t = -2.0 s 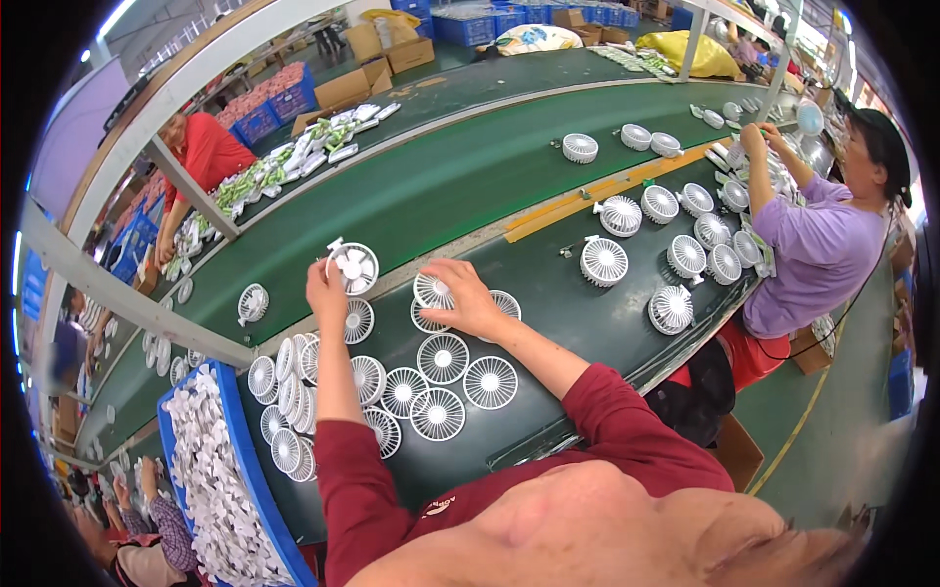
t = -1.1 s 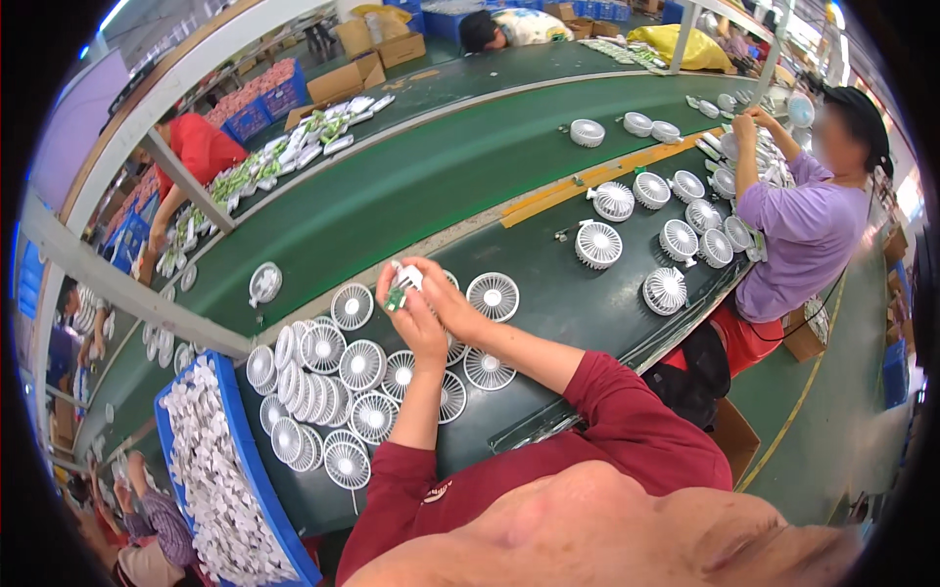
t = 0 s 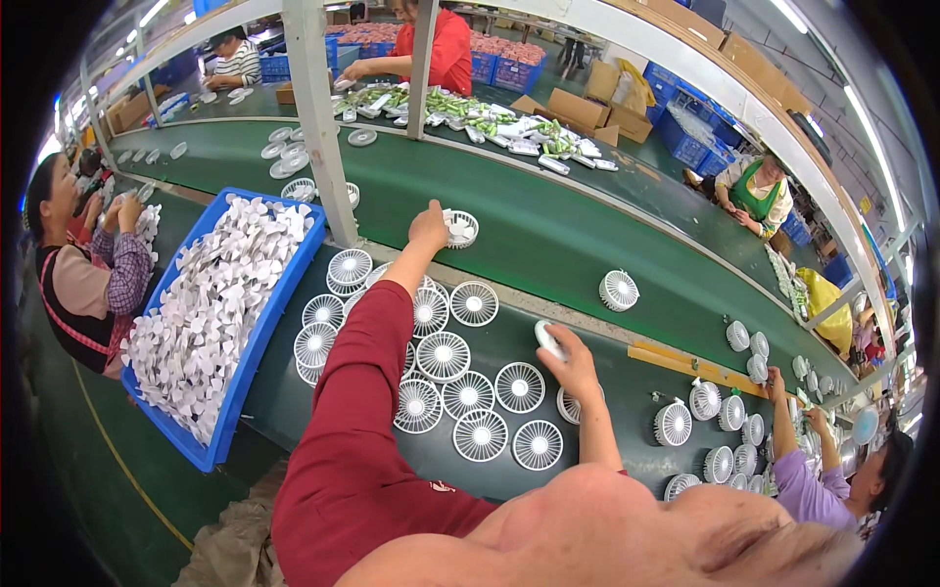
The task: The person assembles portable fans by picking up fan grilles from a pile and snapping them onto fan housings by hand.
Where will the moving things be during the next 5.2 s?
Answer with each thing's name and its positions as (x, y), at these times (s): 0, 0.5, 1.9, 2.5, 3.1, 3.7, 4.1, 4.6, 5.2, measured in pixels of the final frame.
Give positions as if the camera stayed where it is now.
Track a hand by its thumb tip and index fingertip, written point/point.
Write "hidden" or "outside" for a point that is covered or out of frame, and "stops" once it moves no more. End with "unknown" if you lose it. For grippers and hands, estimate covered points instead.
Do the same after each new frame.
white fan housing with blades: (458, 229) (523, 287) (579, 278) (604, 286) stops
white fan housing with blades: (347, 195) (347, 195) (347, 195) (395, 208) (509, 308) (507, 305) (531, 308) (519, 301) (628, 268)
round white fan grille: (551, 340) (565, 306) hidden hidden hidden hidden hidden hidden hidden
round white fan grille: (473, 304) (473, 304) (473, 304) (477, 318) (537, 298) (529, 304) (544, 310) (536, 300) hidden
left hand: (436, 227)/(428, 218) (513, 261)/(516, 256) (414, 216)/(424, 191) (398, 202)/(393, 189) (494, 267)/(514, 266) (498, 273)/(519, 275) (547, 316)/(541, 293) (527, 297)/(523, 280) (515, 310)/(514, 291)
right hand: (534, 352)/(543, 328) (567, 305)/(570, 289) (541, 307)/(554, 276) (486, 342)/(502, 330) (545, 303)/(565, 272) (517, 323)/(536, 279) (565, 302)/(528, 297) (544, 309)/(529, 281) (588, 310)/(597, 298)

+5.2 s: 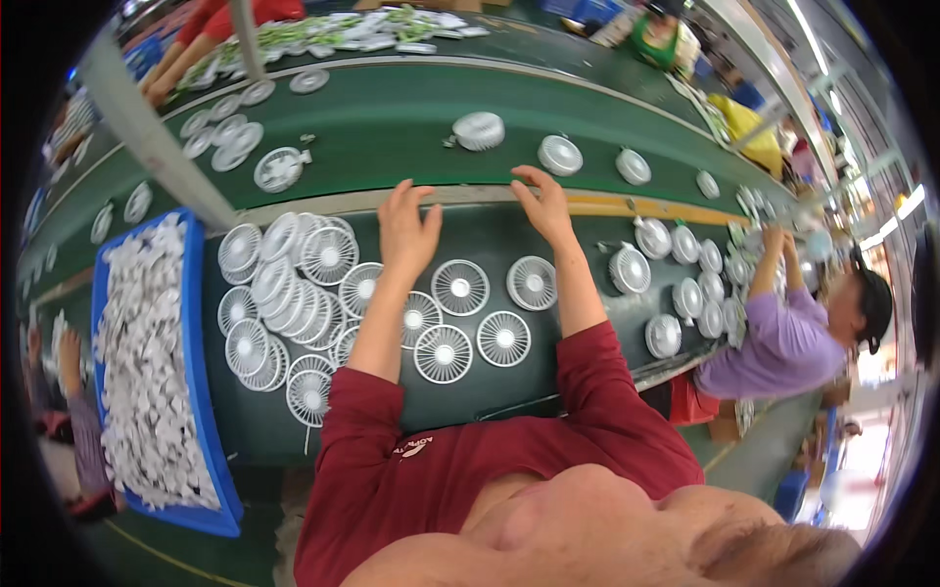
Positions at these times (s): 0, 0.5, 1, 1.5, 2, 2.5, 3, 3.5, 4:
white fan housing with blades: (279, 169) (279, 169) (279, 169) (279, 169) (364, 139) (372, 159) (282, 201) (303, 216) (305, 219)
round white fan grille: (308, 81) (308, 81) (308, 81) (308, 81) (308, 81) (308, 81) (308, 81) (365, 77) (188, 216)
left hand: (438, 210)/(429, 190) (452, 227)/(447, 216) (454, 239)/(450, 224) (453, 233)/(449, 215) (362, 141)/(355, 118) (355, 150)/(350, 147) (258, 213)/(283, 178) (276, 221)/(295, 199) (279, 216)/(297, 194)
right hand: (516, 184)/(522, 169) (550, 192)/(557, 178) (550, 197)/(551, 191) (547, 195)/(548, 190) (545, 194)/(546, 189) (554, 194)/(556, 190) (402, 110)/(403, 85) (391, 101)/(406, 91) (334, 175)/(318, 159)

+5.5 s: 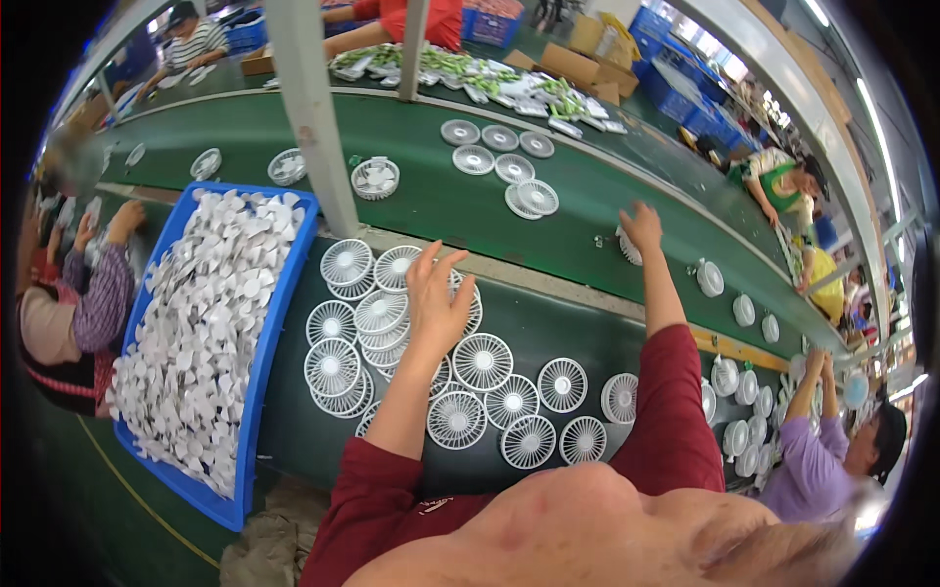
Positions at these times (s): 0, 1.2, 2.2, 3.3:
white fan housing with blades: (632, 242) (677, 272) stops
bunch of white fan grilles: (507, 164) (492, 132) (621, 185) (669, 296)
left hand: (468, 282)/(459, 254) (469, 304)/(465, 274) (468, 300)/(466, 272) (457, 219)/(443, 196)
right hand: (613, 213)/(629, 201) (474, 141)/(491, 122) (574, 199)/(593, 165) (632, 324)/(612, 275)

